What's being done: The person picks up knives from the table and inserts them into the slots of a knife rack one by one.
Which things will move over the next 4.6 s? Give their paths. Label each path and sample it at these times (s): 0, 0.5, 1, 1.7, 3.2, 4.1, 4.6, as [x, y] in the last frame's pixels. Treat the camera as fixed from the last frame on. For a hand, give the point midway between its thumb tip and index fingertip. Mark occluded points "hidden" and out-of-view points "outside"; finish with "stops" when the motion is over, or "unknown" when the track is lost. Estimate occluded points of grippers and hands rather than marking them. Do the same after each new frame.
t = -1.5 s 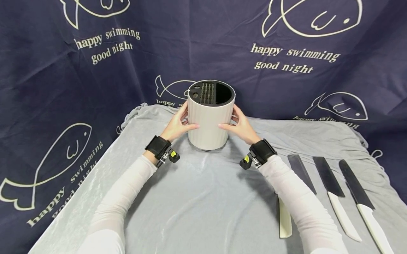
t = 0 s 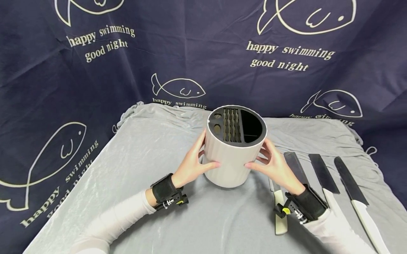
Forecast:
knife with cream handle: [277, 191] [277, 191] [277, 191] [277, 191] [278, 191] [280, 179] [293, 161]
right hand: [249, 150] [247, 155] [251, 155] [273, 185] [278, 208] [281, 186] [294, 166]

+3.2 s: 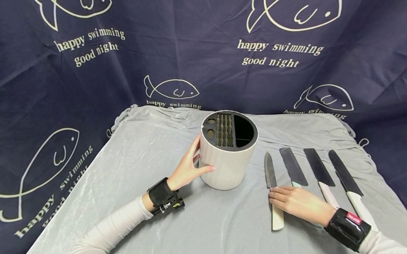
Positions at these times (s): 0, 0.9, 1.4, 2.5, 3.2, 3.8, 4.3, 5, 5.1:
knife with cream handle: [273, 188] [274, 175] [286, 157] [312, 137] [320, 120] [297, 116] [285, 115] [281, 111] [280, 111]
right hand: [274, 204] [276, 182] [288, 161] [328, 138] [339, 120] [315, 114] [303, 112] [299, 106] [297, 106]

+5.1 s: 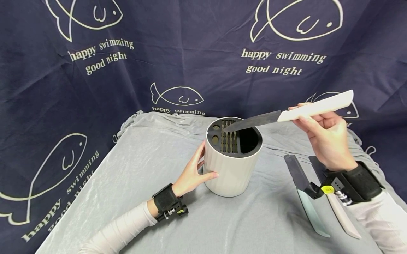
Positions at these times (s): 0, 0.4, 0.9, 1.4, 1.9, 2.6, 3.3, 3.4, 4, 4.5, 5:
knife with cream handle: [284, 116] [280, 110] [270, 105] [260, 107] [247, 115] [230, 129] [227, 129] [227, 128] [224, 127] stops
right hand: [301, 112] [296, 103] [283, 95] [271, 98] [254, 106] [231, 125] [228, 125] [230, 123] [261, 119] [278, 131] [288, 150]

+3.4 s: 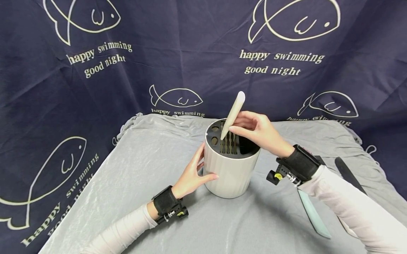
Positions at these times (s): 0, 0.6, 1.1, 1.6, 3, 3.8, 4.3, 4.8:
right hand: [229, 124] [260, 120] [277, 131] [287, 151] [306, 196] [305, 199] [307, 204] [305, 205]

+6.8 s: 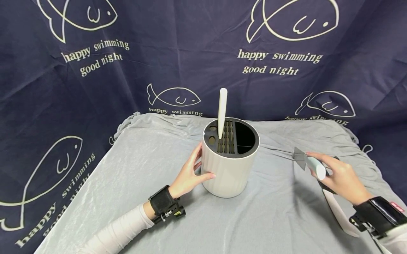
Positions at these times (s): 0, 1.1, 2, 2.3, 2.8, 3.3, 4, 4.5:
knife with pale blue-green handle: [308, 162] [322, 149] [336, 135] [340, 130] [336, 121] [314, 114] [291, 108] [287, 105]
right hand: [311, 163] [333, 147] [352, 131] [358, 126] [355, 116] [328, 108] [303, 100] [297, 97]

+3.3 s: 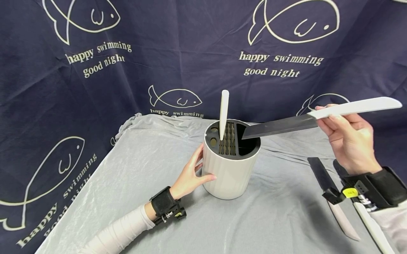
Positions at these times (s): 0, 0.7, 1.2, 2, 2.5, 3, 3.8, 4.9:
knife with pale blue-green handle: [315, 116] [292, 110] [288, 107] [282, 101] [279, 99] [274, 98] [249, 109] [234, 127]
right hand: [329, 110] [305, 102] [298, 99] [292, 91] [289, 89] [282, 87] [254, 99] [234, 128]

